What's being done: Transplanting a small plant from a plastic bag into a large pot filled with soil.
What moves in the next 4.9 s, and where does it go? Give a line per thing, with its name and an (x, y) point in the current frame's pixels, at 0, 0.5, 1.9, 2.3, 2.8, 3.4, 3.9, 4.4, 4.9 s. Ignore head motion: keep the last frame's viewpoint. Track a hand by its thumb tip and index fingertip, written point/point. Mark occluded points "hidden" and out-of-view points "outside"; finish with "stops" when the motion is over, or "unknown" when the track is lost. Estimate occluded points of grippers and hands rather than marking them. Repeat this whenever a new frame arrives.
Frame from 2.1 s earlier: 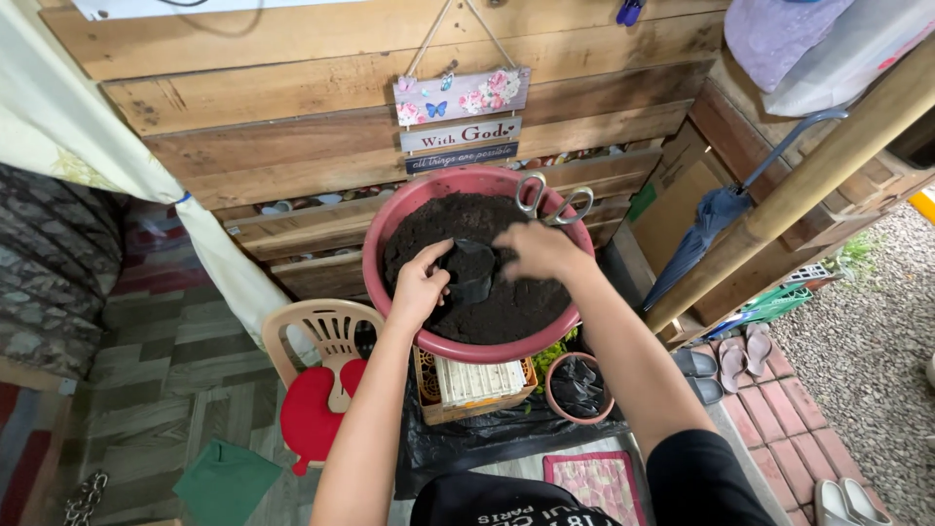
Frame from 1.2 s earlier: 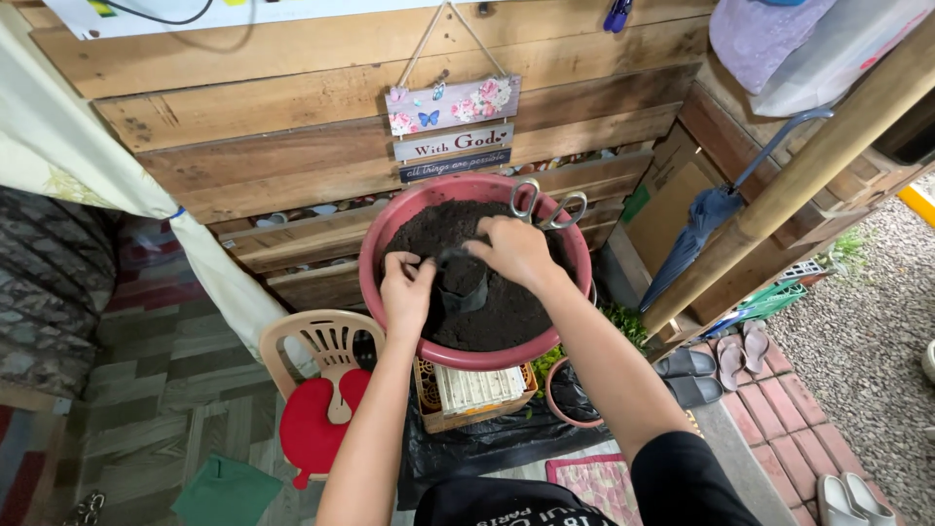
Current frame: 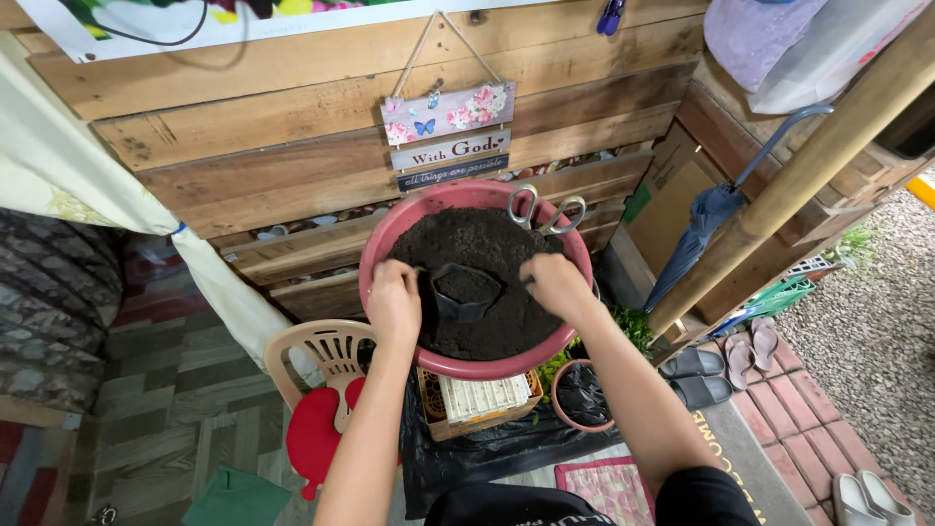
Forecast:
left hand: (408, 271)/(405, 270) (422, 266)/(417, 284) (435, 287)/(433, 295) (430, 275)/(428, 292) (435, 285)/(431, 289) (437, 284)/(428, 290) (431, 284)/(426, 288) (433, 279)/(429, 287) (435, 277)/(428, 288)
right hand: (534, 290)/(524, 281) (476, 266)/(486, 262) (531, 309)/(522, 279) (510, 314)/(497, 277) (480, 278)/(471, 262) (522, 305)/(510, 292) (465, 294)/(454, 287) (497, 274)/(474, 257) (495, 276)/(479, 258)

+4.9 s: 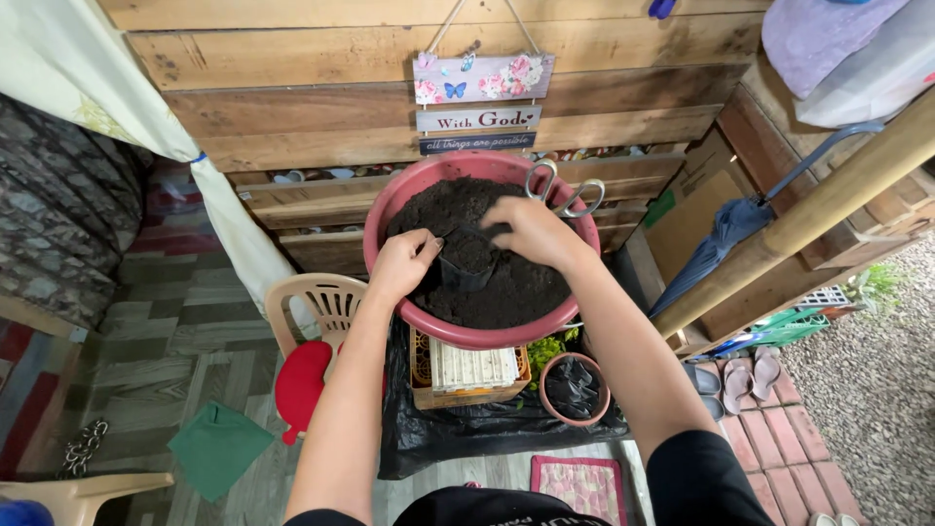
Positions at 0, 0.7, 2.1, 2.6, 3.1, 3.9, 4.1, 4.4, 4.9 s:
right hand: (500, 249)/(486, 229) (485, 251)/(490, 241) (503, 244)/(511, 248) (493, 254)/(500, 259) (488, 252)/(488, 250) (494, 297)/(500, 268) (516, 274)/(510, 258) (473, 247)/(468, 227) (486, 269)/(496, 273)

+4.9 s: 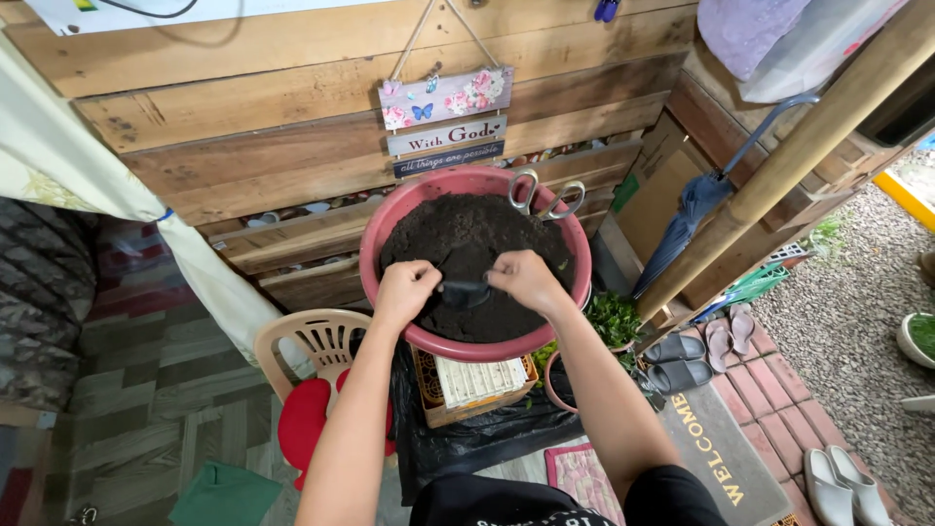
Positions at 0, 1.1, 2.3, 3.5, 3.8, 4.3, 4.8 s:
small black plastic nursery bag: (465, 281) (462, 287) (483, 266) stops
left hand: (438, 273)/(436, 281) (434, 260)/(427, 266) (449, 252)/(445, 260) (443, 250)/(442, 261) (445, 244)/(441, 259) (468, 253)/(441, 245) (447, 239)/(435, 238)
right hand: (487, 280)/(497, 282) (466, 265)/(456, 253) (509, 240)/(506, 238) (498, 246)/(502, 248) (502, 239)/(504, 235) (513, 241)/(513, 218) (520, 260)/(518, 246)

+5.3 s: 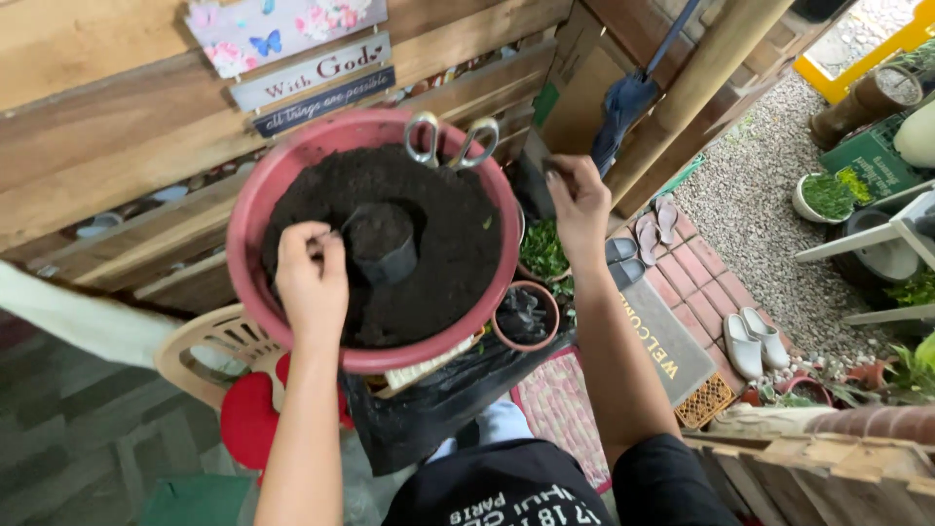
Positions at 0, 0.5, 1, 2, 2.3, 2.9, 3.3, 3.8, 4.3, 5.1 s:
small green leafy seedling: hidden hidden hidden hidden hidden hidden (533, 156) (354, 235) (352, 221) (344, 213)
green leafy plant cutting: hidden hidden hidden hidden hidden hidden hidden (385, 210) (389, 202) (471, 155)
left hand: (333, 236)/(323, 231) (289, 251)/(284, 248) (281, 285)/(275, 290) (299, 250)/(292, 249) (299, 242)/(295, 242) (307, 241)/(304, 240) (310, 238)/(306, 238) (378, 248)/(341, 209) (390, 240)/(303, 186) (368, 219)/(292, 177)
right hand: (548, 178)/(547, 166) (514, 226)/(515, 216) (492, 225)/(490, 217) (497, 212)/(494, 208) (508, 186)/(507, 182) (511, 183)/(508, 175) (571, 143)/(569, 131) (403, 231)/(396, 216) (412, 218)/(404, 205) (484, 184)/(487, 171)

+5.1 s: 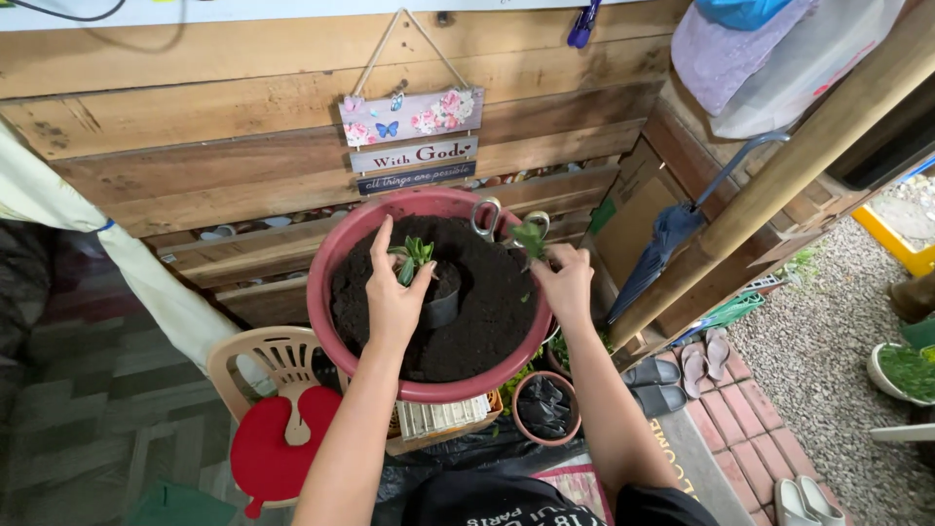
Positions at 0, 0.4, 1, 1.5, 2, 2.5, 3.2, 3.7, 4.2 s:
small green leafy seedling: (415, 257) (423, 263) (421, 246) (427, 259) (424, 266) (429, 272) (437, 280) stops
green leafy plant cutting: (529, 238) (515, 253) stops
left hand: (432, 267)/(385, 221) (435, 274)/(398, 223) (417, 267)/(369, 222) (418, 278)/(409, 260) (413, 285)/(415, 270) (425, 289)/(415, 280) (431, 298)/(428, 289) (424, 292)/(422, 273) (422, 306)/(415, 290)
right hand: (535, 264)/(540, 254) (516, 267)/(521, 243) (432, 257)/(437, 243) (433, 268)/(439, 254) (431, 275)/(434, 261) (462, 250)/(458, 242) (447, 302)/(452, 290) (463, 281)/(461, 275) (458, 295)/(459, 279)

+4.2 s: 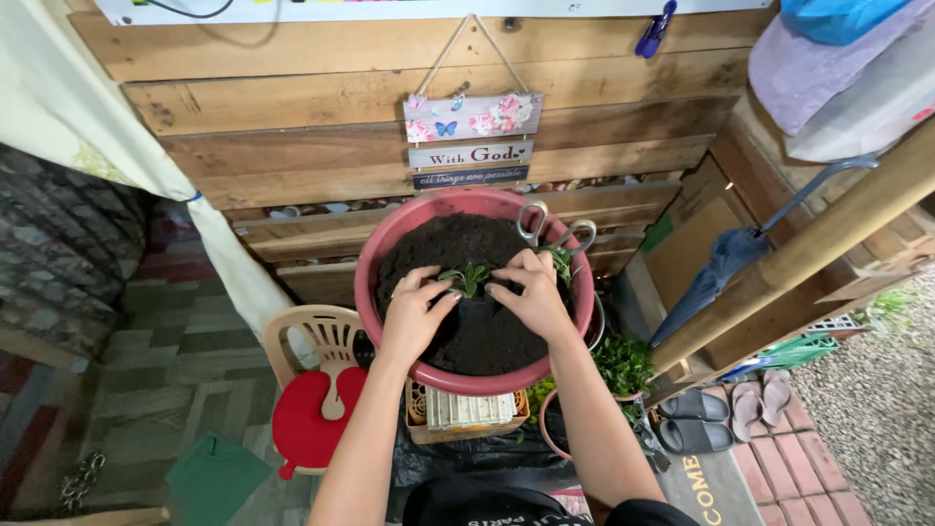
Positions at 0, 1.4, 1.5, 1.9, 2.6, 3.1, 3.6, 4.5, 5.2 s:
left hand: (455, 298)/(451, 282) (466, 302)/(465, 288) (465, 302)/(460, 292) (475, 294)/(471, 279) (464, 300)/(475, 281) (459, 284)/(459, 272) (454, 294)/(460, 296) (467, 302)/(459, 296) (453, 292)/(468, 286)
right hand: (491, 292)/(495, 277) (493, 294)/(488, 283) (505, 282)/(498, 268) (515, 331)/(504, 319) (484, 263)/(465, 252) (514, 326)/(511, 314) (518, 333)/(508, 320) (515, 299)/(511, 286) (477, 315)/(469, 304)

